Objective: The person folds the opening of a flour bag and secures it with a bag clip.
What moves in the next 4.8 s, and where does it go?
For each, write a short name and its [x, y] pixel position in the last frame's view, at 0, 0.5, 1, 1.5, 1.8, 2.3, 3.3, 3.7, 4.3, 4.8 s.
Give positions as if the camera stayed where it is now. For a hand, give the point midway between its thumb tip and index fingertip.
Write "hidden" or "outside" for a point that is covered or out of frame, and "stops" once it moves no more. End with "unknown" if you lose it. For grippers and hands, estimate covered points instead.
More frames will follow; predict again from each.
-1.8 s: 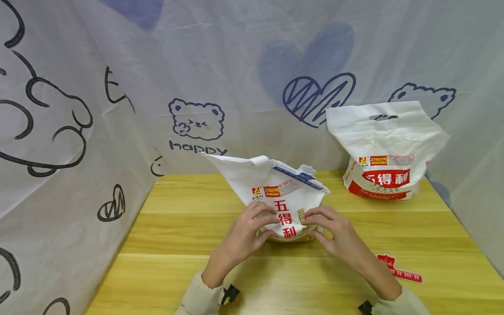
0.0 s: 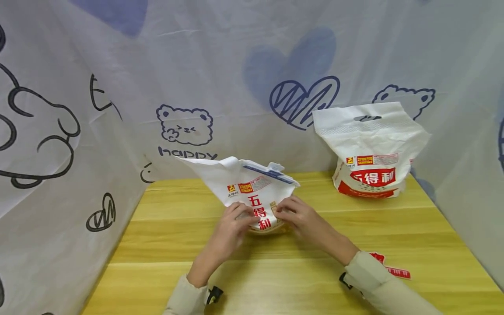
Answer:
white and gold flour bag with blue clip: [254, 197] [237, 191] [221, 186] [207, 182] [199, 180] [190, 177] [183, 175] stops
left hand: [253, 218] [238, 212] [224, 209] [211, 204] [203, 201] [195, 198] [189, 197] stops
right hand: [274, 214] [258, 208] [242, 203] [229, 198] [221, 195] [214, 192] [209, 193] stops

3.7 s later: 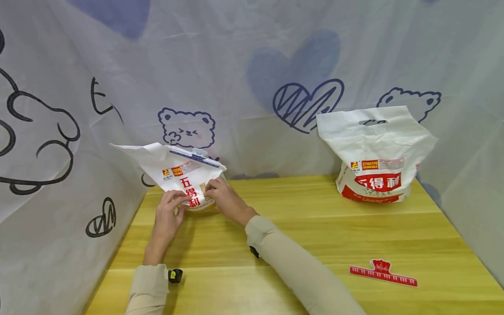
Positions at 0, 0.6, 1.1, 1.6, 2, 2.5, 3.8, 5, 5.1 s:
left hand: [190, 200] [187, 199] [189, 199] [199, 200] [211, 196] [227, 192] [284, 196] [341, 197] [346, 196]
right hand: [210, 195] [208, 196] [208, 195] [219, 192] [233, 191] [255, 190] [316, 195] [379, 193] [382, 192]

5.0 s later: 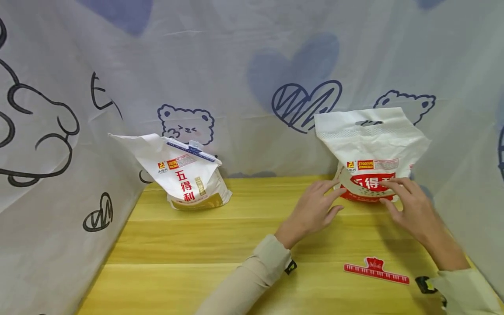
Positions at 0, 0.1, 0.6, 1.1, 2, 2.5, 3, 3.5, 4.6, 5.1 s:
white and red flour bag: [372, 157] [372, 157] [372, 157] [372, 158] [370, 162] [370, 163] [368, 164] [361, 166] [335, 172] [324, 174]
left hand: [338, 196] [342, 195] [359, 192] [363, 189] [361, 186] [360, 186] [358, 187] [351, 189] [328, 197] [319, 200]
right hand: [373, 192] [377, 191] [386, 189] [386, 188] [380, 190] [378, 191] [378, 194] [371, 195] [348, 201] [338, 204]

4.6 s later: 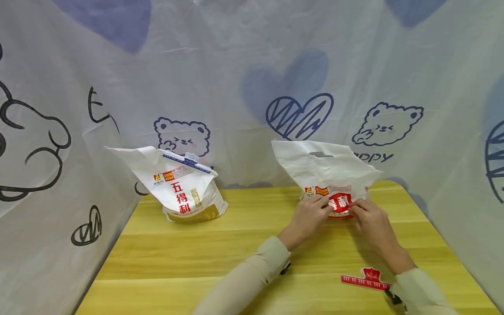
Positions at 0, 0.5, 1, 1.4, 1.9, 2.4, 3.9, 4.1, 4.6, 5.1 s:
white and red flour bag: [329, 180] [318, 183] [308, 189] [301, 191] [290, 199] [280, 207] [269, 230] [268, 233] [267, 232] [267, 227]
left hand: [323, 205] [314, 209] [306, 213] [300, 216] [290, 225] [281, 233] [272, 259] [271, 263] [269, 264] [268, 258]
right hand: [343, 209] [333, 212] [326, 216] [319, 219] [312, 228] [305, 236] [296, 261] [296, 264] [296, 266] [305, 249]

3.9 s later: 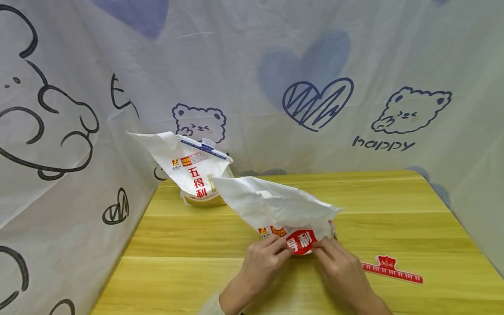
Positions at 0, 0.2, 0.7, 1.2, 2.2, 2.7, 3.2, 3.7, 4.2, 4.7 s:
left hand: [286, 244] [286, 248] [284, 248] [283, 243] [284, 177] [278, 182] [278, 194] [278, 189] stops
right hand: [310, 247] [311, 250] [310, 252] [320, 235] [331, 204] [333, 207] [329, 211] [327, 210] [325, 207] [326, 206]

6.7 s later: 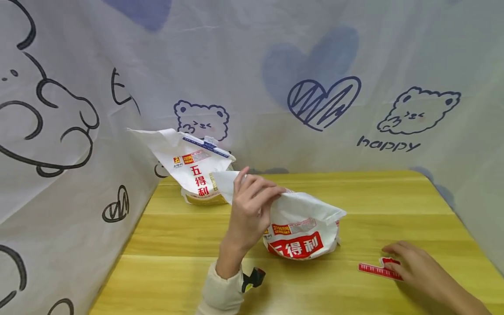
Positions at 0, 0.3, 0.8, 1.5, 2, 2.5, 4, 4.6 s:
red bag clip: [388, 270] [387, 270] [386, 273] [388, 269] [392, 265] [397, 260] [405, 239] [408, 232]
right hand: [375, 254] [376, 257] [380, 256] [385, 255] [387, 250] [394, 250] [404, 236] [406, 230]

